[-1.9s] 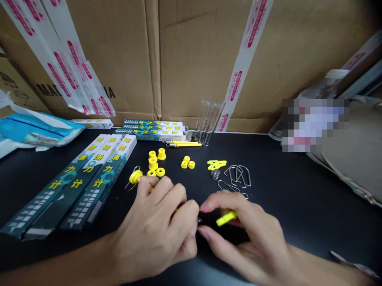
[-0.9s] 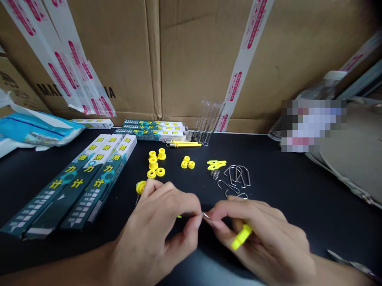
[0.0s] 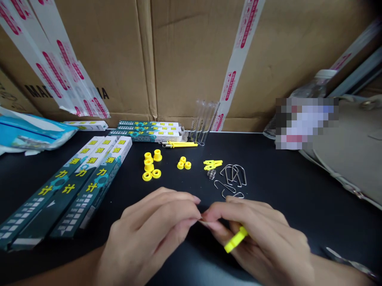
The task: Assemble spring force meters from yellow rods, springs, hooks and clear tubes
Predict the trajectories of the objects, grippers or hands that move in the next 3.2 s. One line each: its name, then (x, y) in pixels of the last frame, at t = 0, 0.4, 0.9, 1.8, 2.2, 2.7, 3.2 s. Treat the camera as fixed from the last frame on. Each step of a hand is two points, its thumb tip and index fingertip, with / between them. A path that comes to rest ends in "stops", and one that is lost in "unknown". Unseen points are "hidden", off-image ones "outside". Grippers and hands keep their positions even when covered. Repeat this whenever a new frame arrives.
yellow rod with spring and hook: (199, 219) (151, 196) (152, 195) (155, 195) (194, 214) (198, 215) (192, 213)
flat yellow plastic hanger piece: (236, 239) (237, 244) (236, 243) (239, 252) (244, 264) stops
left hand: (182, 208)/(199, 220) (185, 210)/(198, 221) (184, 207)/(195, 217) (179, 217)/(195, 225) (178, 223)/(196, 229) (185, 216)/(199, 218) (180, 220)/(196, 229)
right hand: (214, 217)/(207, 222) (216, 221)/(208, 224) (217, 220)/(206, 223) (216, 218)/(206, 224) (253, 234)/(215, 225) (227, 224)/(206, 218) (249, 239)/(211, 221)

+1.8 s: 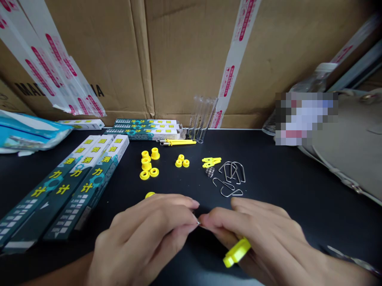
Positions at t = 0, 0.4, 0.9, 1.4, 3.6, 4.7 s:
yellow rod with spring and hook: (151, 195) (190, 214) (195, 214) (188, 213) (172, 199) (162, 198)
flat yellow plastic hanger piece: (237, 253) (241, 266) (238, 264) (239, 265) hidden (231, 260)
left hand: (176, 217)/(192, 225) (174, 223)/(193, 229) (181, 216)/(196, 218) (176, 220)/(193, 229) (171, 231)/(200, 219) (172, 236)/(194, 232)
right hand: (214, 218)/(203, 224) (251, 235)/(212, 225) (224, 224)/(203, 218) (247, 240)/(208, 220) unknown

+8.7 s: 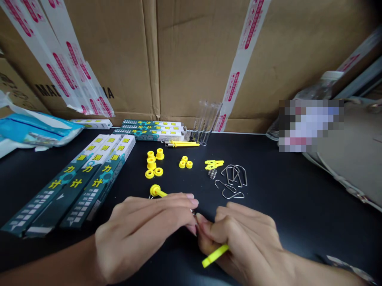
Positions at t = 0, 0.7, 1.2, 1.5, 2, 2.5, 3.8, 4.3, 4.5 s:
yellow rod with spring and hook: (164, 195) (184, 201) (170, 185) (170, 186) (182, 203) (173, 241) (167, 201) (171, 201) (168, 198)
flat yellow plastic hanger piece: (215, 255) (236, 238) (235, 264) (230, 258) (231, 233) (235, 224) (211, 223) (210, 225) (215, 216)
left hand: (172, 214)/(201, 228) (180, 199)/(189, 233) (179, 205)/(191, 239) (187, 207)/(197, 238) (190, 208)/(198, 206) (186, 207)/(194, 193) (183, 198)/(189, 189) (174, 198)/(179, 204) (177, 193)/(186, 190)
right hand: (204, 219)/(214, 253) (202, 215)/(194, 213) (218, 224)/(195, 216) (203, 225)/(197, 219) (204, 206)/(199, 209) (205, 203)/(196, 192) (207, 204)/(194, 190) (210, 205)/(196, 196) (197, 202)/(191, 199)

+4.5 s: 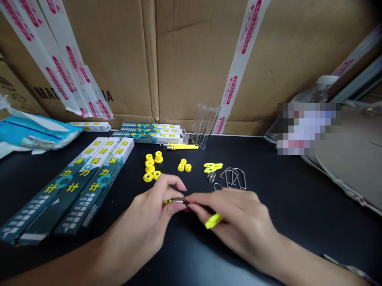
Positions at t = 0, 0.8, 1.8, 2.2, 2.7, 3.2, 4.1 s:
yellow rod with spring and hook: (167, 203) (129, 201) (178, 207) (183, 212) (169, 207) (167, 215) (169, 212)
flat yellow plastic hanger piece: (214, 221) (214, 210) (212, 201) (206, 227) (218, 202) (217, 212) (213, 198)
left hand: (175, 197)/(184, 194) (172, 204)/(181, 220) (186, 210)/(187, 207) (185, 216)/(183, 220) (184, 205)/(190, 207) (183, 212)/(174, 231) (181, 203)/(183, 203)
right hand: (196, 206)/(190, 203) (197, 213)/(200, 226) (187, 204)/(188, 215) (197, 222)/(203, 233) (193, 203)/(198, 220) (190, 208)/(195, 224) (185, 195)/(186, 199)

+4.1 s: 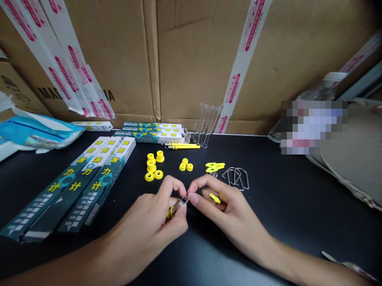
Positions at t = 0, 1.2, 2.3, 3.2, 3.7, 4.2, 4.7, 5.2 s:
yellow rod with spring and hook: (170, 212) (169, 203) (160, 202) (159, 203) (161, 205) (160, 208) (161, 207) (162, 211)
flat yellow plastic hanger piece: (215, 198) (218, 190) (193, 194) (194, 196) (195, 201) (196, 199) (193, 195) (195, 196)
left hand: (182, 203)/(185, 203) (179, 204)/(182, 209) (181, 195)/(184, 195) (183, 194)/(179, 197) (181, 195)/(178, 201) (181, 198)/(179, 197) (183, 198)/(181, 202) (184, 204)/(181, 203)
right hand: (187, 195)/(188, 199) (188, 197)/(190, 206) (191, 197)/(185, 197) (191, 201)/(186, 202) (194, 206)/(186, 204) (193, 203)/(187, 201) (186, 197)/(184, 204) (185, 196)/(185, 209)

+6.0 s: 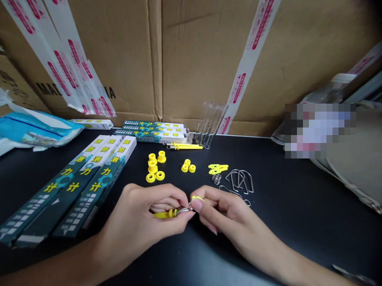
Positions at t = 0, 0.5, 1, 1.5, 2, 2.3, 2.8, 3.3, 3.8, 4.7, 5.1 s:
yellow rod with spring and hook: (163, 215) (169, 210) (168, 207) (169, 202) (161, 208) (160, 211) (177, 206) (181, 203) (184, 204) (183, 209) (183, 208)
flat yellow plastic hanger piece: (198, 199) (196, 198) (196, 199) (197, 195) (212, 200) (211, 203) (211, 200) (203, 201) stops
left hand: (187, 211)/(186, 216) (192, 211)/(186, 210) (189, 205)/(184, 205) (193, 202)/(187, 195) (181, 205)/(187, 201) (175, 204)/(186, 207) (182, 208)/(190, 209) (179, 206)/(179, 226) (182, 205)/(181, 230) (181, 211)/(180, 231) (171, 209)/(179, 228)
right hand: (190, 199)/(191, 217) (189, 199)/(186, 215) (197, 205)/(187, 196) (199, 199)/(186, 190) (193, 209)/(188, 203) (191, 210)/(188, 210) (195, 203)/(190, 206) (191, 204)/(188, 207) (184, 206)/(192, 216) (189, 207)/(188, 214) (189, 210)/(191, 222)

